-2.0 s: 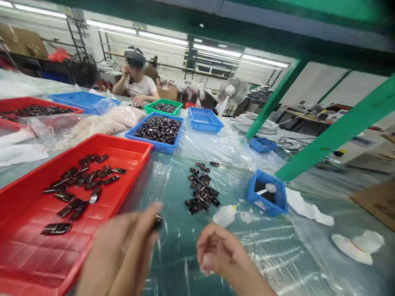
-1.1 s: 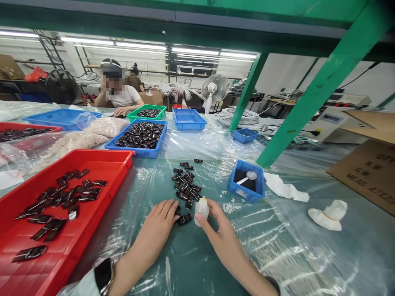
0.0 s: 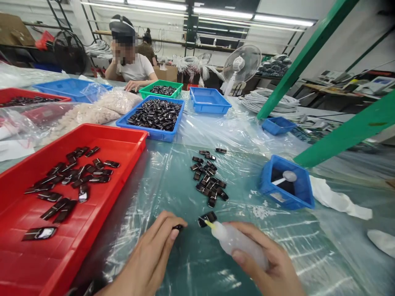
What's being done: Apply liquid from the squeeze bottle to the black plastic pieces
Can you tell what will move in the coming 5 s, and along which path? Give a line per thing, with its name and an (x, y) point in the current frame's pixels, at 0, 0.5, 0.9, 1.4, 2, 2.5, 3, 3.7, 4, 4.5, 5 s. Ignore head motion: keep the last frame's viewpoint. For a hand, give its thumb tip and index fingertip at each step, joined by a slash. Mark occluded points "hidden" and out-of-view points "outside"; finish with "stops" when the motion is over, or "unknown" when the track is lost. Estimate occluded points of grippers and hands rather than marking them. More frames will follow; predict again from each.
translucent squeeze bottle with yellow nozzle: (238, 243) (237, 255) (235, 259) (239, 264) (236, 262) (238, 264) (236, 266) (237, 266) (235, 261) (237, 265) (237, 270)
black plastic piece: (178, 228) (178, 234) (182, 243) (183, 253) (183, 256) (185, 260) (183, 257) (185, 263) (184, 263) (185, 262) (186, 272)
left hand: (173, 230)/(189, 227) (175, 238)/(189, 223) (183, 250)/(195, 232) (187, 258)/(193, 248) (187, 261)/(192, 251) (189, 264)/(195, 253) (187, 263)/(192, 250) (189, 268)/(194, 257) (177, 264)/(193, 264) (185, 283)/(192, 250) (190, 288)/(194, 263)
right hand: (227, 242)/(223, 229) (220, 261)/(220, 235) (218, 274)/(217, 239) (224, 263)/(222, 235) (224, 281)/(219, 243) (228, 287)/(220, 245) (223, 283)/(221, 246) (227, 292)/(218, 246) (228, 286)/(220, 244) (229, 295)/(221, 247) outside/(222, 251)

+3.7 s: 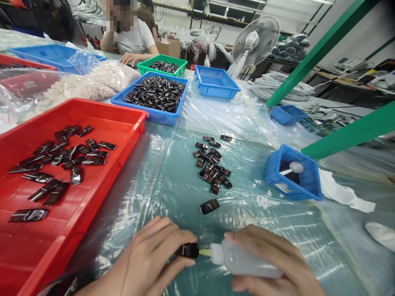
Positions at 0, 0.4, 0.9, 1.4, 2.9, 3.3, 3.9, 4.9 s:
translucent squeeze bottle with yellow nozzle: (246, 258) (244, 253) (246, 257) (247, 264) (243, 240) (244, 203) (246, 208) (246, 208)
black plastic piece: (188, 250) (185, 249) (187, 250) (189, 261) (175, 229) (161, 203) (173, 227) (138, 216)
left hand: (192, 256)/(196, 245) (178, 250)/(195, 251) (188, 272)/(194, 238) (194, 278)/(197, 251) (177, 234)/(182, 229) (154, 206)/(166, 203) (170, 238)/(182, 225) (121, 240)/(120, 200)
right hand: (231, 280)/(224, 235) (233, 275)/(226, 234) (233, 283)/(227, 237) (236, 291)/(229, 242) (232, 246)/(228, 217) (250, 216)/(265, 203) (185, 224)/(180, 232) (231, 274)/(227, 259)

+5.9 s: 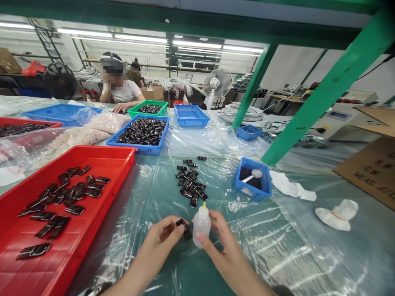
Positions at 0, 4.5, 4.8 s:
translucent squeeze bottle with yellow nozzle: (201, 226) (205, 229) (203, 210)
black plastic piece: (184, 228) (155, 230) (146, 222)
left hand: (184, 223)/(187, 232) (158, 237)/(166, 223) (150, 223)/(156, 219)
right hand: (200, 226)/(198, 213) (210, 231)/(206, 215) (207, 218)/(207, 204)

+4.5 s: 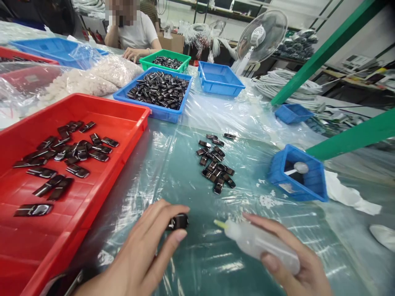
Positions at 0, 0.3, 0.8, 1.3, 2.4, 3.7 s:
translucent squeeze bottle with yellow nozzle: (260, 245) (244, 208) (238, 208) (238, 208) (238, 208) (231, 207)
black plastic piece: (178, 222) (166, 208) (175, 216) (183, 234) (186, 249) hidden
left hand: (180, 229)/(190, 212) (171, 211)/(176, 203) (174, 221)/(185, 210) (182, 240)/(196, 233) (184, 259)/(197, 238) (219, 177)/(215, 176)
right hand: (255, 238)/(244, 213) (240, 213)/(243, 196) (191, 233)/(176, 228) (199, 227)/(197, 236) (202, 252)/(197, 242) (233, 216)/(233, 201)

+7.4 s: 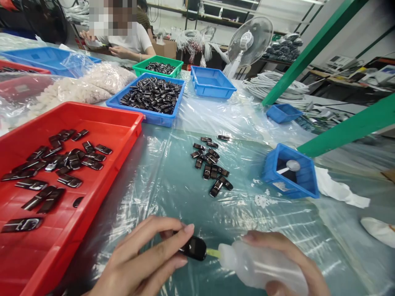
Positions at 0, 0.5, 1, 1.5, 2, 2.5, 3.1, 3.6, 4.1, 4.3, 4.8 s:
translucent squeeze bottle with yellow nozzle: hidden hidden (262, 250) (237, 204) stops
black plastic piece: (193, 247) (193, 248) (185, 233) (171, 219) (173, 219) (177, 225) (180, 231) (180, 237) (191, 262) (192, 270) outside
tiny clear plastic insert: hidden hidden hidden hidden hidden hidden hidden (271, 210) (209, 272) (212, 282) hidden
left hand: (181, 255)/(197, 229) (176, 251)/(196, 234) (171, 240)/(186, 226) (165, 225)/(176, 206) (171, 226)/(179, 209) (172, 231)/(184, 217) (174, 236)/(189, 222) (176, 241)/(191, 228) (181, 261)/(201, 251) (183, 265)/(205, 253) (188, 295)/(211, 282)

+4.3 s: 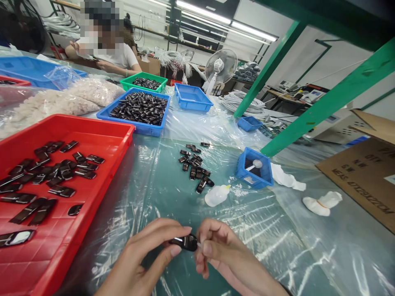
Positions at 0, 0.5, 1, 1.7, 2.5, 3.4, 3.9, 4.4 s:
translucent squeeze bottle with yellow nozzle: (217, 195) (217, 195) (217, 195) (220, 194) (219, 225) (225, 231) (227, 234) (227, 234)
black plastic piece: (185, 243) (191, 259) hidden hidden hidden hidden hidden hidden
black plastic piece: (201, 186) (201, 186) (201, 186) (200, 185) (171, 207) (178, 223) (180, 230) (181, 229)
left hand: (178, 243)/(194, 227) (183, 261)/(199, 246) (113, 218)/(106, 187) (203, 193)/(206, 189) (167, 208)/(179, 206) (175, 226)/(186, 216) (179, 237)/(187, 222) (181, 238)/(189, 224)
right hand: (200, 241)/(201, 244) (199, 262)/(193, 246) (231, 201)/(238, 192) (214, 197)/(216, 188) (215, 228)/(211, 209) (217, 241)/(216, 216) (222, 242)/(217, 217) (225, 244)/(216, 218)

